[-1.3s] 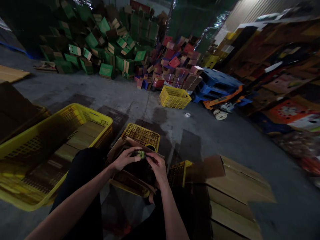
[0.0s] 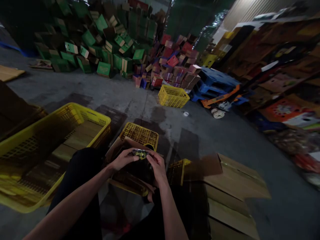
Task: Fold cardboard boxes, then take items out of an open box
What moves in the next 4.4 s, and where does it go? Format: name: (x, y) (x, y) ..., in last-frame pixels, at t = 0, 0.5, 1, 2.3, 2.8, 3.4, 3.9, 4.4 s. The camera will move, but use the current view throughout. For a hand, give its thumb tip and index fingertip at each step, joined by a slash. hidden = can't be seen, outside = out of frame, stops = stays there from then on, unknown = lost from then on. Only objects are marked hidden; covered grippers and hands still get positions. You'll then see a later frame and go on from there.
plastic-wrapped green and dark fruit: (142, 155) (142, 158) (140, 155) (143, 166) (147, 168) (144, 168) hidden hidden
plastic-wrapped green and dark fruit: hidden hidden hidden hidden hidden (132, 159) (139, 147) (142, 151)
left hand: (139, 158)/(142, 152) (139, 155)/(141, 152) (139, 160)/(141, 150) (128, 168)/(131, 168) (139, 166)/(141, 165) (129, 153)/(129, 153) (131, 146)/(131, 147) (133, 147)/(134, 141)
right hand: (148, 155)/(146, 151) (149, 155)/(148, 154) (145, 156)/(145, 149) (146, 163)/(142, 162) (150, 165)/(146, 164) (148, 164)/(143, 162) (142, 167)/(139, 169) (148, 154)/(148, 151)

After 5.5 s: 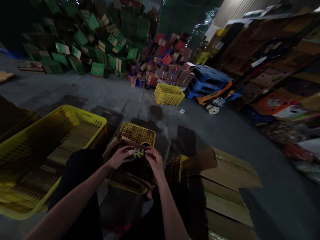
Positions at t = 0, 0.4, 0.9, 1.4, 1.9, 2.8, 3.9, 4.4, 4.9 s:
left hand: (132, 151)/(134, 147) (134, 156)/(135, 142) (132, 149)/(133, 150) (133, 151)/(133, 148) (133, 152)/(134, 148) (138, 163)/(142, 153) (125, 154)/(130, 152) (127, 161)/(128, 158) (132, 154)/(132, 151)
right hand: (147, 154)/(145, 152) (145, 155)/(145, 148) (144, 156)/(143, 151) (147, 156)/(147, 152) (140, 158)/(140, 150) (146, 155)/(146, 152) (147, 159)/(145, 155) (140, 169)/(139, 174) (140, 165)/(139, 167)

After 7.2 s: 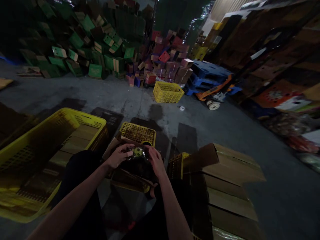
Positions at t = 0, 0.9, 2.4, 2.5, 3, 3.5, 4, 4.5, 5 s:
plastic-wrapped green and dark fruit: hidden hidden hidden hidden hidden hidden (127, 154) (137, 153) (137, 154)
left hand: (133, 153)/(134, 146) (132, 150)/(130, 151) (119, 165)/(126, 162) (120, 165)/(125, 165) (118, 162)/(123, 163) (119, 164)/(125, 165) (126, 148)/(127, 149) (129, 143)/(134, 143) (133, 149)/(133, 147)
right hand: (149, 150)/(145, 147) (148, 150)/(146, 149) (147, 157)/(141, 155) (147, 156)/(142, 154) (143, 157)/(140, 155) (143, 156)/(140, 155) (144, 156)/(142, 153) (143, 153)/(142, 151) (146, 151)/(144, 148)

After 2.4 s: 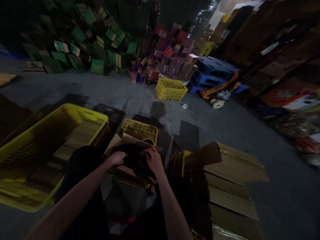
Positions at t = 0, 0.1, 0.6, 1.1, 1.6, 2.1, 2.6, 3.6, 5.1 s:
plastic-wrapped green and dark fruit: hidden hidden hidden hidden (129, 151) (139, 150) (139, 151) stops
left hand: (121, 161)/(128, 159) (122, 162)/(127, 162) (120, 159)/(125, 159) (121, 161)/(127, 161) (128, 145)/(129, 146) (131, 140)/(136, 140) (135, 146)/(135, 144) (135, 146)/(136, 147) (135, 146)/(136, 144)
right hand: (148, 154)/(143, 152) (149, 154)/(144, 151) (145, 154)/(142, 152) (145, 154)/(142, 152) (146, 153)/(143, 150) (145, 150)/(144, 148) (148, 148)/(146, 145) (150, 148)/(148, 148) (148, 148)/(146, 152)

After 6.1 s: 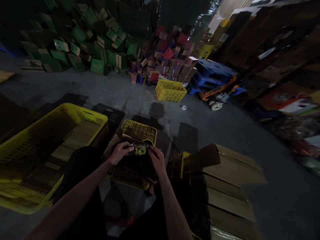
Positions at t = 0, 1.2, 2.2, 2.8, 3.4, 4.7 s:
left hand: (135, 147)/(132, 148) (136, 146)/(137, 145) (129, 150)/(131, 148) (126, 154)/(133, 149) (130, 166)/(133, 160) (123, 148)/(127, 146)
right hand: (150, 149)/(148, 146) (149, 149)/(147, 145) (148, 152)/(147, 147) (146, 157)/(144, 154) (142, 160)/(139, 158) (141, 149)/(137, 149)

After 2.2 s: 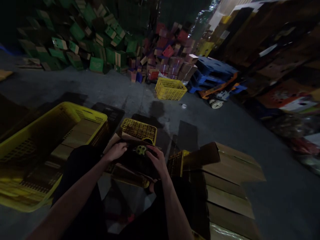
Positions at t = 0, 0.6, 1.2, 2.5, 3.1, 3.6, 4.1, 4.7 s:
left hand: (128, 148)/(130, 147) (125, 153)/(133, 147) (130, 164)/(133, 159) (123, 147)/(127, 144) (127, 158)/(131, 155) (125, 157)/(133, 148) (125, 160)/(135, 153) (129, 159)/(133, 148)
right hand: (147, 151)/(147, 146) (146, 155)/(144, 152) (142, 158)/(139, 156) (140, 148)/(136, 148) (149, 160)/(146, 159) (145, 156)/(142, 153) (138, 164)/(139, 160) (147, 160)/(144, 158)

